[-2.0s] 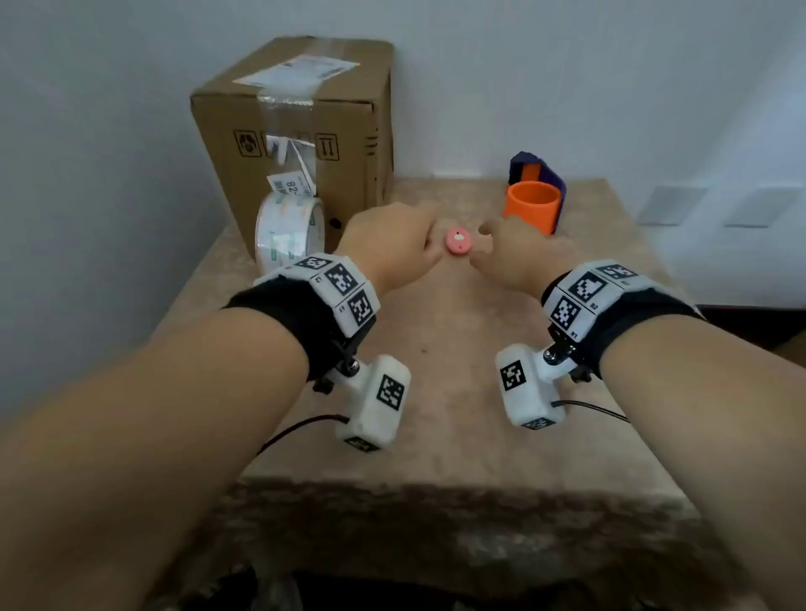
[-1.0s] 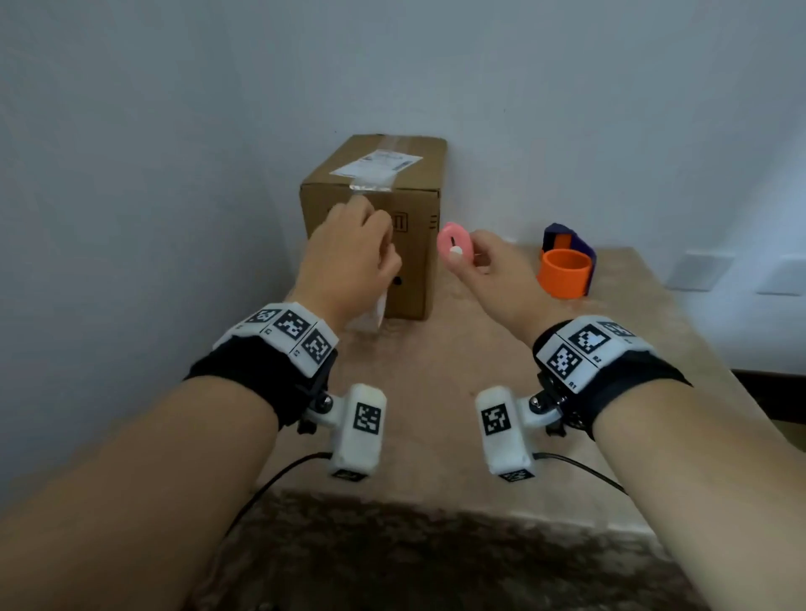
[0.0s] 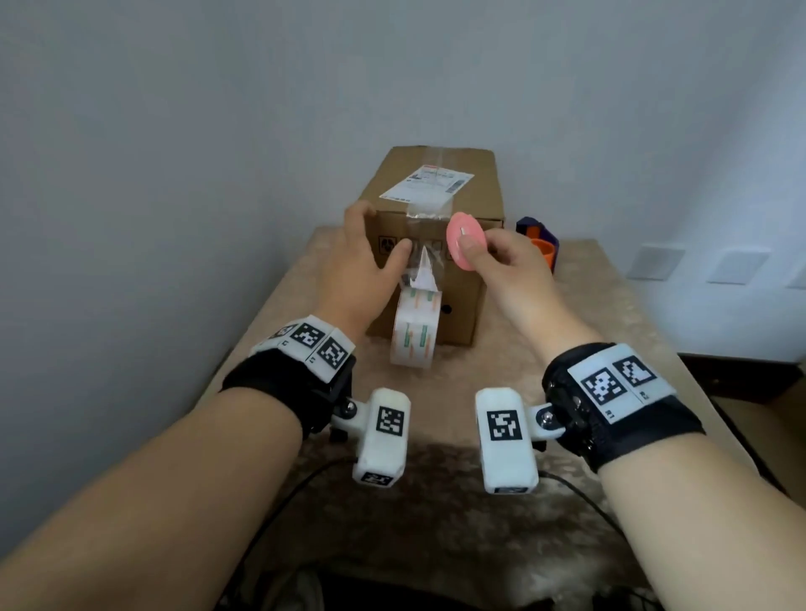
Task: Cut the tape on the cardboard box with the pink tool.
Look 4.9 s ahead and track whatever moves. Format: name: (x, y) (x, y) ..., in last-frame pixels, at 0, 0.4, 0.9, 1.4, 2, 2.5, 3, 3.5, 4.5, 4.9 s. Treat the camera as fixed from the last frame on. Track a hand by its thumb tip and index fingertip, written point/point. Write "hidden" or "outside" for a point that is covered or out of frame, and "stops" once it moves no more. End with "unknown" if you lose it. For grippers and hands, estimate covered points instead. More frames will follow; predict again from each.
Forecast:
pink oval cutter: (465, 239) (480, 236) (468, 244) (465, 253) (456, 270) (439, 281) (434, 281) (436, 283) (490, 313) (505, 351)
clear tape roll: (416, 328) (415, 325) (423, 326) (416, 327) (421, 327) (422, 329) (420, 331) (420, 332) (412, 351) (427, 351)
left hand: (406, 238)/(375, 211) (407, 244)/(395, 216) (430, 271)/(414, 247) (426, 275)/(429, 259) (414, 281)/(412, 284) (414, 283)/(416, 282) (420, 289)/(410, 271) (420, 292)/(421, 273) (421, 313)/(429, 273) (432, 313)/(433, 271)
right hand: (460, 234)/(456, 251) (476, 234)/(479, 252) (465, 248)/(461, 233) (461, 255)/(457, 241) (452, 274)/(446, 261) (430, 283)/(428, 274) (426, 278)/(423, 274) (426, 278)/(425, 276) (487, 310)/(487, 302) (512, 320)/(513, 319)

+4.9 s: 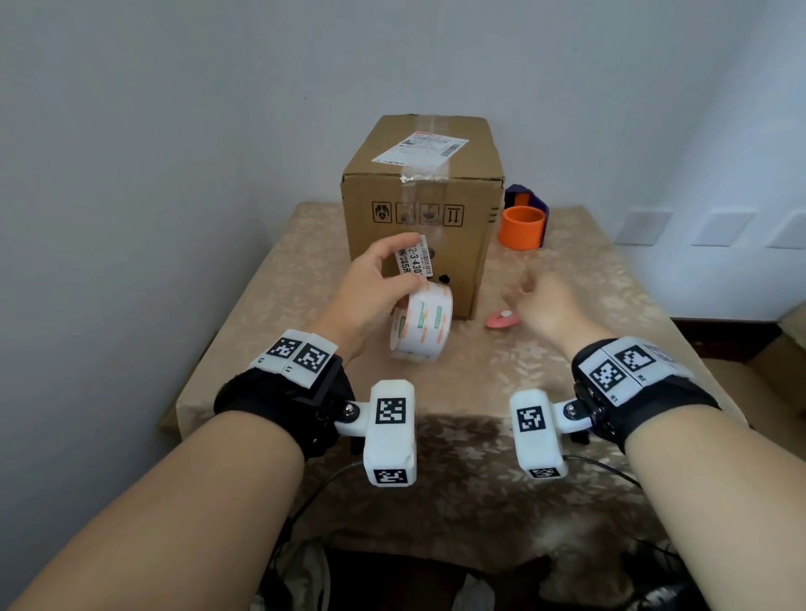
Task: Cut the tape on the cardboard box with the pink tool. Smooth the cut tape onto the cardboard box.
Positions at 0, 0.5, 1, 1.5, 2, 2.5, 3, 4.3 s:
clear tape roll: (421, 321) (490, 308) (529, 305) (568, 301) hidden hidden hidden hidden
left hand: (424, 282)/(423, 239) (416, 252)/(413, 238) (410, 231)/(398, 228) (414, 230)/(408, 231) (415, 241)/(418, 246) (407, 244)/(411, 247) (399, 238)/(407, 250) (414, 217)/(397, 176)
right hand: (505, 288)/(506, 287) (455, 281)/(470, 294) (518, 303)/(539, 294) (448, 250)/(431, 180) (460, 214)/(439, 171) (435, 170)/(445, 205) (406, 181)/(433, 177) (424, 211)/(434, 184)

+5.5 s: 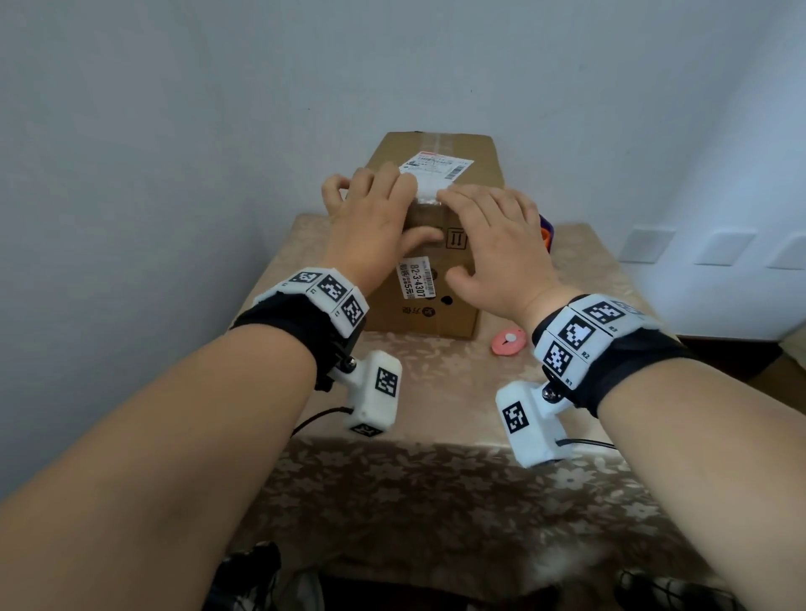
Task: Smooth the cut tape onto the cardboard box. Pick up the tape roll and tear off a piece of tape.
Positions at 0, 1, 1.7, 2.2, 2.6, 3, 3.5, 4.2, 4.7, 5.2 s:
cardboard box: (429, 227) (429, 227) (429, 227) (415, 218) (332, 196) (334, 192) (329, 200) stops
clear tape roll: hidden hidden hidden hidden hidden hidden (580, 348) (504, 279) (497, 301) (500, 307)
left hand: (443, 230)/(403, 205) (423, 234)/(402, 200) (418, 223)/(392, 202) (375, 212)/(357, 174) (288, 181)/(281, 154) (295, 170)/(271, 143) (448, 232)/(444, 227) (497, 283)/(484, 248) (484, 283)/(479, 268) (463, 278)/(477, 277)
right hand: (455, 266)/(443, 199) (451, 262)/(441, 200) (481, 252)/(442, 188) (448, 232)/(455, 173) (363, 205)/(363, 149) (398, 212)/(411, 143) (554, 319)/(575, 334) (507, 281)/(507, 275) (504, 281)/(494, 278) (512, 260)/(505, 280)

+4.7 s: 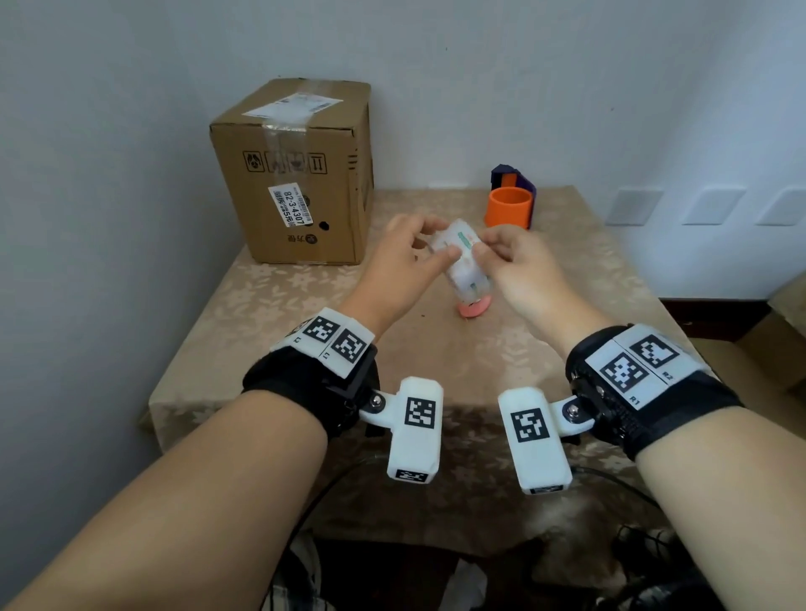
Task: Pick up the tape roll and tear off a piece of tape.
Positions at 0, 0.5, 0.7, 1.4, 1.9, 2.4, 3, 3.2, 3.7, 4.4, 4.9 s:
clear tape roll: (463, 261) (464, 265) (461, 270) (444, 247) (449, 266) (437, 252) (446, 262) (440, 256) (428, 246) (424, 256) (438, 264)
left hand: (455, 245)/(450, 231) (432, 240)/(445, 239) (454, 242)/(450, 248) (410, 216)/(421, 233) (452, 227)/(445, 214) (417, 211)/(444, 243) (445, 224)/(435, 231) (438, 218)/(429, 224) (406, 204)/(427, 241) (419, 207)/(426, 236) (451, 223)/(428, 231)
right hand: (474, 242)/(465, 240) (479, 219)/(472, 240) (475, 223)/(470, 244) (479, 212)/(467, 223) (454, 236)/(447, 243) (448, 225)/(435, 228) (449, 249)/(433, 249) (454, 251)/(431, 247) (456, 252)/(440, 248) (450, 261)/(429, 259) (453, 260)/(434, 265)

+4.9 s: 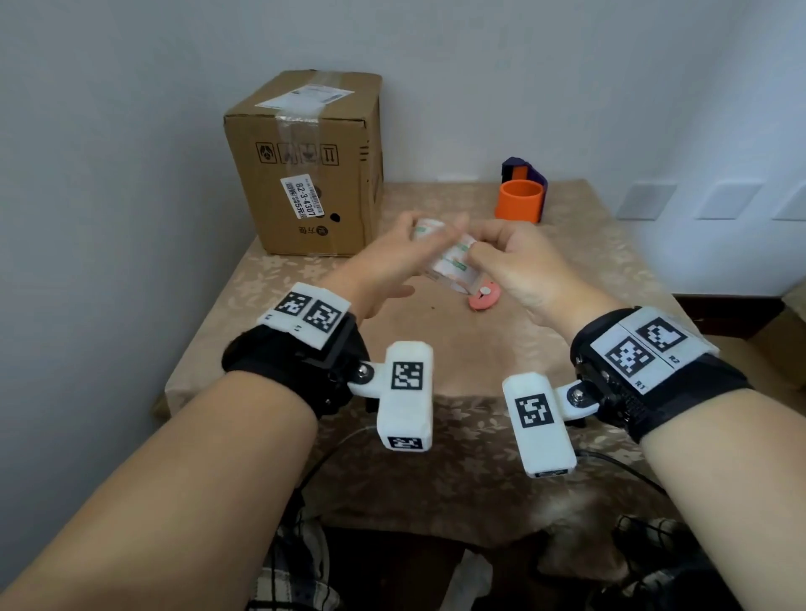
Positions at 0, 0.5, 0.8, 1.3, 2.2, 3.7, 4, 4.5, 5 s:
clear tape roll: (450, 256) (435, 252) (426, 243) (443, 256) (461, 225) (452, 247) (441, 254) (445, 252) (456, 250)
left hand: (463, 214)/(439, 223) (438, 207)/(443, 237) (409, 194)/(440, 241) (447, 219)/(437, 230) (450, 214)/(454, 225) (435, 213)/(445, 213) (422, 212)/(439, 218) (426, 209)/(441, 220) (426, 179)/(447, 242)
right hand: (465, 252)/(446, 256) (463, 248)/(444, 250) (460, 249)/(443, 243) (457, 239)/(449, 235) (475, 205)/(469, 207) (462, 244)/(454, 247) (455, 258)/(430, 257) (450, 243)/(462, 252) (492, 173)/(470, 189)

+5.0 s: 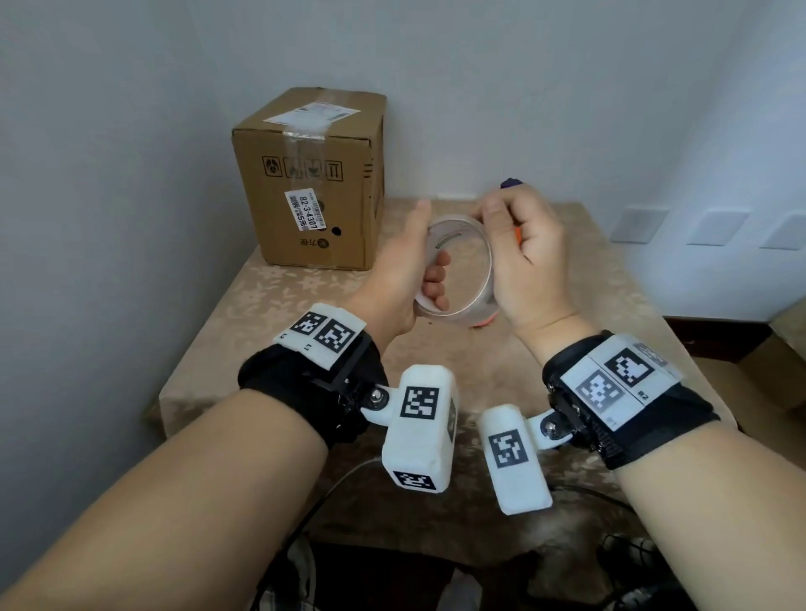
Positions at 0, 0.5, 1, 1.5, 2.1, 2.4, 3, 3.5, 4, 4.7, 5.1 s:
clear tape roll: (456, 268) (460, 285) (448, 281) (410, 281) (404, 302) (411, 287) (411, 285) (406, 276) (418, 281) (428, 292) (440, 306)
left hand: (428, 199)/(447, 260) (438, 218)/(448, 275) (438, 214)/(442, 271) (403, 218)/(405, 269) (415, 240)/(407, 289) (412, 225)/(410, 274) (408, 224)/(408, 271) (393, 220)/(399, 264) (401, 217)/(413, 259) (444, 274)/(444, 235) (455, 283)/(457, 258)
right hand: (492, 197)/(471, 211) (515, 202)/(503, 221) (514, 199)/(502, 215) (451, 252)/(428, 238) (441, 270)/(439, 277) (454, 265)/(431, 250) (462, 262)/(459, 270) (444, 259)/(445, 236) (456, 249)/(448, 252) (454, 259)/(445, 268) (449, 262)/(459, 262)

